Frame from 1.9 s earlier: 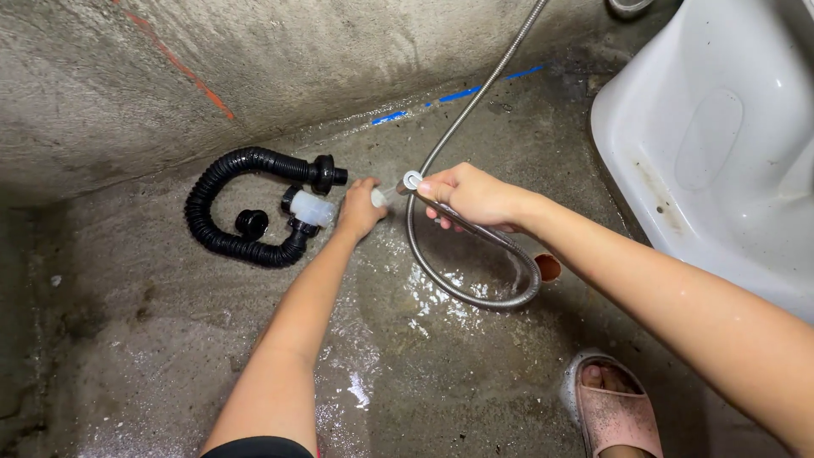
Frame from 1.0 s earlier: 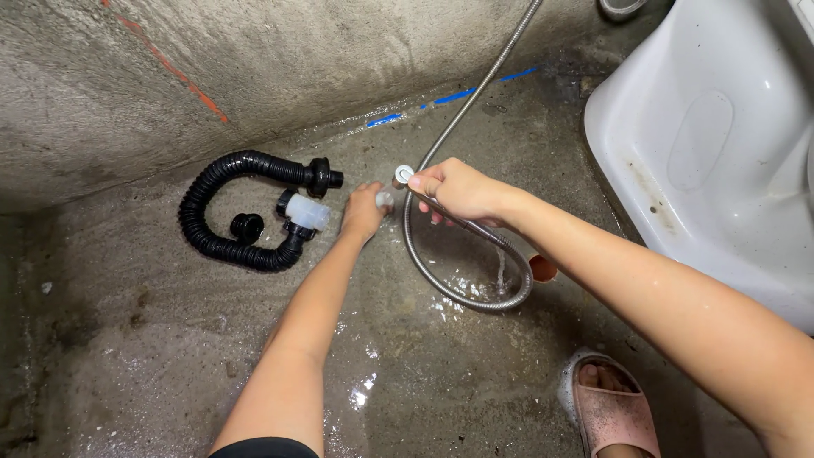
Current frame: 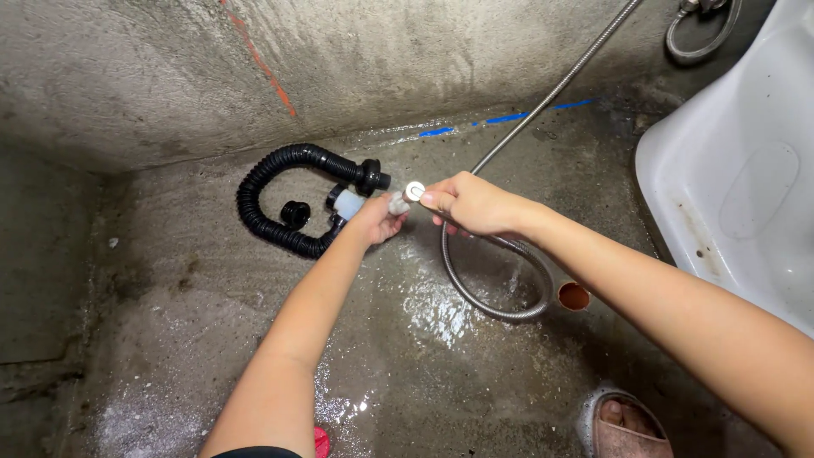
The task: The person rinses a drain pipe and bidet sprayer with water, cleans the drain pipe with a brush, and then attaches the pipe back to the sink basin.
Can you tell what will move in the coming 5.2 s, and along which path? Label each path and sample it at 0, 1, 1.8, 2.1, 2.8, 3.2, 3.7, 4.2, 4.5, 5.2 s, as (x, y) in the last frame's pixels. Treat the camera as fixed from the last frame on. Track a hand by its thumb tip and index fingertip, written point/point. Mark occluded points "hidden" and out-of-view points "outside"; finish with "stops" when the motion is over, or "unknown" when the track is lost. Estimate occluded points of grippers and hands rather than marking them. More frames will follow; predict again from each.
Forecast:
chrome bidet sprayer with hose: (434, 205) outside hidden hidden hidden hidden (193, 120) (375, 191) (409, 192) (420, 154)
small white plastic insert: (397, 206) (389, 226) stops
left hand: (391, 195)/(403, 198) (217, 56)/(213, 42) (167, 19)/outside (173, 24)/(170, 2) (179, 14)/outside (189, 30)/(185, 2) (269, 91)/(282, 81) (358, 190)/(362, 181) (372, 203)/(373, 197) (354, 177)/(352, 172)
right hand: (422, 197)/(428, 218) outside unknown

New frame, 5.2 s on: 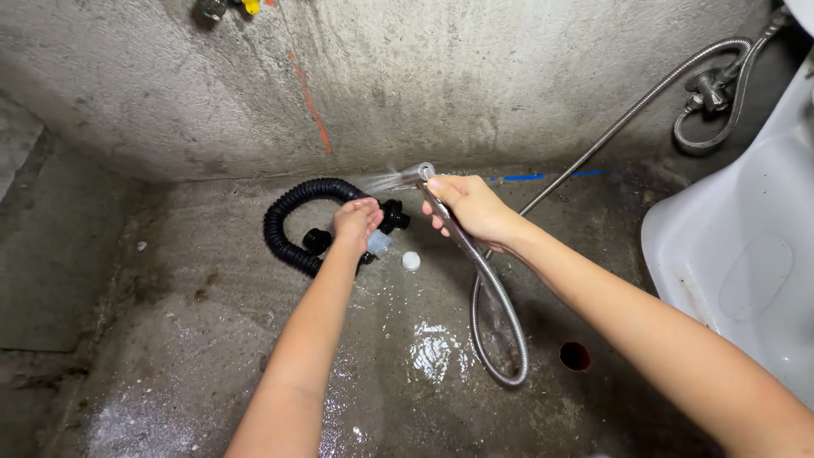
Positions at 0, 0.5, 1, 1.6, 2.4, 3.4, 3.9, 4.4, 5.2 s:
chrome bidet sprayer with hose: (439, 198) (493, 183) (554, 18) outside (331, 21) stops
black corrugated drain pipe with clear trap: (273, 225) (273, 225) (273, 225) (273, 225) (273, 225) (273, 225) (273, 225) (273, 225) (259, 232)
left hand: (373, 206)/(371, 202) (452, 205)/(469, 215) (515, 117)/(522, 101) (314, 22)/(309, 8) (370, 102)/(345, 92) (642, 121)/(645, 117) (600, 111)/(599, 100) (324, 186)/(330, 191) (330, 298)/(327, 267)
right hand: (432, 181)/(427, 205) (487, 146)/(478, 170) (556, 49)/(529, 51) outside (368, 96)/(356, 99) (700, 96)/(678, 107) (625, 77)/(621, 81) (390, 237)/(384, 228) (306, 256)/(309, 242)

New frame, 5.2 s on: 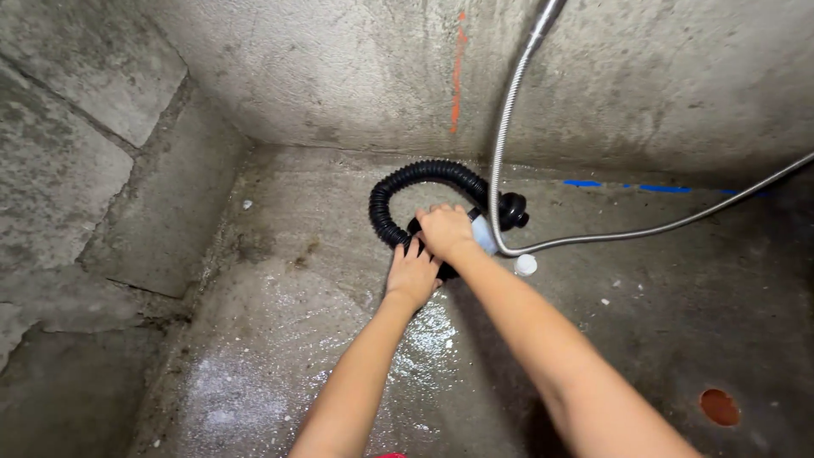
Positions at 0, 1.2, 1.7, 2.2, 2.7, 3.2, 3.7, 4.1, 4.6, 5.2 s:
black corrugated drain pipe with clear trap: (380, 204) (412, 254) (403, 337) (403, 448) outside outside outside outside outside (335, 433)
small white plastic insert: (525, 265) (499, 243) (473, 199) (456, 179) (423, 153) (413, 160) (396, 165) (392, 159) (391, 171) (318, 175)
left hand: (439, 283)/(439, 250) (419, 229)/(413, 185) (399, 187)/(387, 151) (410, 188)/(376, 143) (423, 204)/(364, 144) (420, 209)/(361, 152) (413, 210)/(357, 153) (410, 209)/(350, 153) (409, 215)/(352, 163) (280, 177)/(307, 166)
right hand: (423, 236)/(426, 222) (499, 259)/(501, 230) (467, 220)/(481, 175) (451, 201)/(463, 157) (432, 175)/(420, 130) (428, 179)/(402, 150) (411, 194)/(379, 138) (407, 184)/(410, 164) (395, 210)/(395, 191) (392, 172)/(384, 160)

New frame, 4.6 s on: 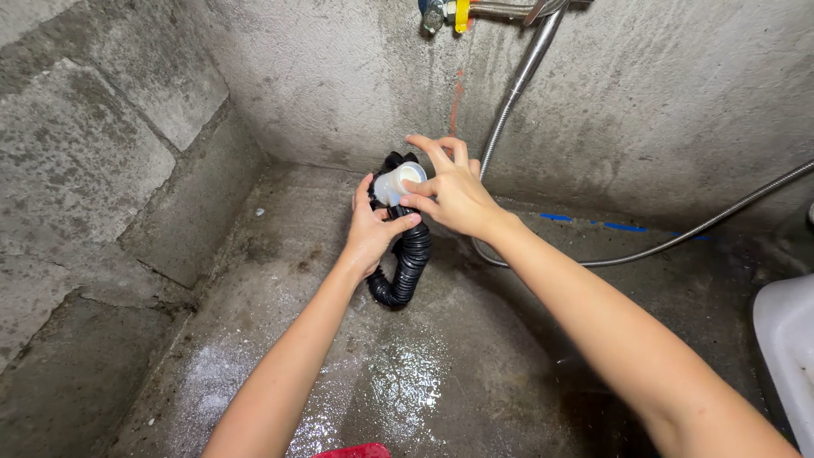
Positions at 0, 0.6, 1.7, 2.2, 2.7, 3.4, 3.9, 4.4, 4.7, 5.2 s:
black corrugated drain pipe with clear trap: (398, 293) (378, 299) (399, 284) (445, 217) (458, 233) (485, 227) (506, 225) (488, 238) (490, 243) (499, 248)
small white plastic insert: (406, 179) (344, 180) (318, 152) (213, 103) (275, 142) (318, 166) (332, 190) (308, 188) (312, 185) (325, 189)
left hand: (415, 219)/(372, 175) (315, 178)/(334, 174) (295, 158)/(330, 155) (189, 125)/(222, 116) (259, 167)/(265, 167) (331, 185)/(322, 165) (360, 208)/(350, 184) (332, 192)/(327, 180) (336, 196)/(332, 178) (353, 206)/(342, 183)
right hand: (406, 210)/(407, 196) (405, 183)/(399, 174) (439, 241)/(411, 243) (432, 231)/(439, 211) (409, 224)/(412, 166) (408, 215)/(409, 174) (403, 232)/(412, 198) (421, 230)/(416, 172) (438, 223)/(445, 191) (440, 226)/(441, 205)

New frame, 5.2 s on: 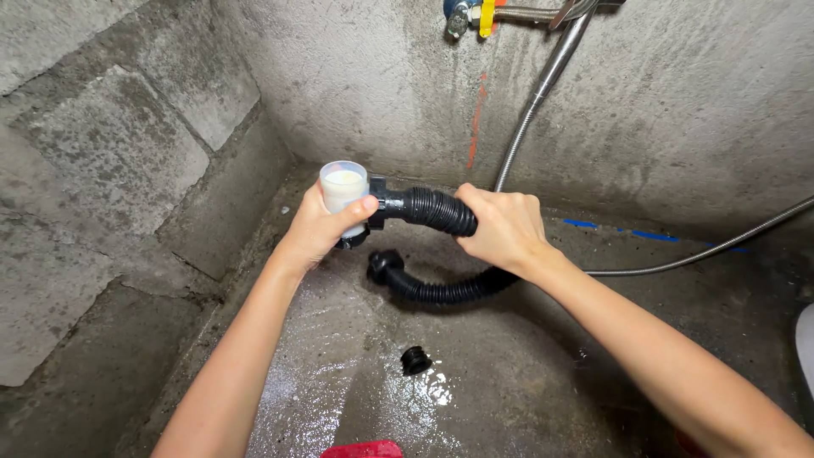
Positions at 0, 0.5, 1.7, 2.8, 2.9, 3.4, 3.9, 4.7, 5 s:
black corrugated drain pipe with clear trap: (515, 248) (537, 231) (556, 241) (502, 287) (476, 282) (435, 210) (446, 215) (464, 244) (468, 254)
small white plastic insert: (343, 184) (357, 189) (387, 180) (548, 93) (594, 100) (628, 122) (619, 117) (658, 114) (587, 94)
left hand: (370, 201)/(360, 179) (387, 208)/(373, 181) (412, 194)/(406, 180) (508, 317)/(502, 269) (491, 297)/(478, 259) (456, 217)/(441, 191) (472, 219)/(455, 197) (474, 266)/(462, 223) (483, 268)/(464, 247)
right hand: (456, 225)/(457, 203) (450, 230)/(458, 203) (457, 225)/(468, 196) (504, 168)/(520, 164) (526, 159)/(535, 161) (533, 147)/(540, 152) (511, 155)/(521, 156) (545, 142)/(556, 147) (510, 160)/(525, 165)

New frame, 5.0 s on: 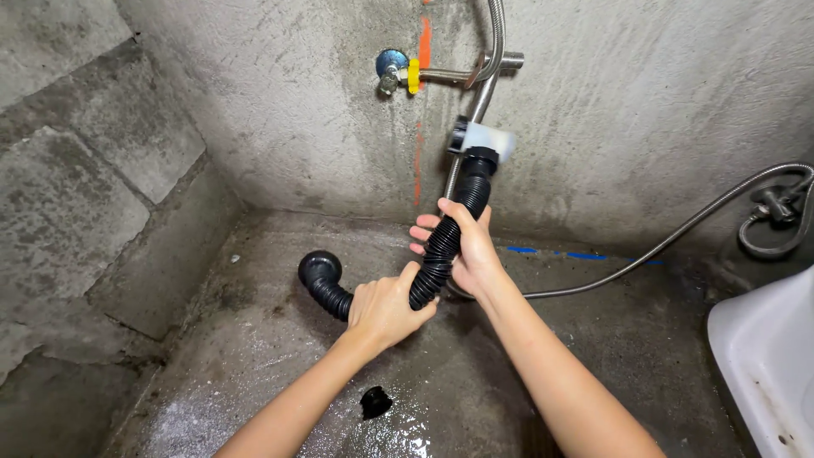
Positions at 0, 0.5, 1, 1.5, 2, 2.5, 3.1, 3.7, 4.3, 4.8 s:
black corrugated drain pipe with clear trap: (417, 290) (411, 288) (401, 280) (438, 262) (473, 242) (488, 276) (509, 311) (451, 387) (431, 390) (446, 368)
small white plastic insert: (500, 144) (490, 175) (436, 138) (349, 111) (328, 186) (392, 189) (390, 202) (408, 280) (368, 308) (345, 333)
left hand: (433, 301)/(414, 283) (418, 303)/(403, 288) (421, 292)/(399, 267) (427, 238)/(408, 198) (379, 194)/(405, 190) (438, 208)/(443, 219) (447, 243)/(425, 239) (423, 328)/(418, 324) (384, 342)/(353, 331) (461, 310)/(445, 273)
right hand: (443, 203)/(459, 206) (433, 241)/(438, 240) (395, 230)/(410, 210) (388, 194)/(392, 184) (454, 254)/(450, 224) (501, 296)/(476, 248) (496, 332)/(493, 297) (501, 359)/(496, 336) (451, 308)/(470, 296) (450, 305)/(457, 275)

